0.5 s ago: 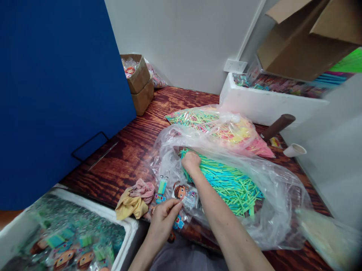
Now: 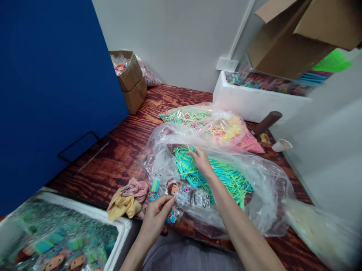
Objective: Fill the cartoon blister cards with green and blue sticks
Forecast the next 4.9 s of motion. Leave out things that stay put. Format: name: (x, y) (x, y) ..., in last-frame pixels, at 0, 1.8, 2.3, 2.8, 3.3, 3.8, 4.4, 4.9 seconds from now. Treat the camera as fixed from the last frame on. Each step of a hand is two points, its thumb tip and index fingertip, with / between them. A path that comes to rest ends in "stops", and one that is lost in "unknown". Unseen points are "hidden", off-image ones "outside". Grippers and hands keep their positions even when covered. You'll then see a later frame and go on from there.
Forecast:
small bunch of green and blue sticks: (191, 151) (210, 185) (219, 166) (207, 191) (208, 196) (212, 198) (214, 198) (216, 192)
right hand: (191, 152)/(189, 155) (206, 186)/(208, 176) (219, 168)/(217, 170) (201, 189)/(200, 188) (203, 195)/(197, 195) (205, 196)/(199, 195) (207, 197)/(201, 196) (210, 191)/(203, 188)

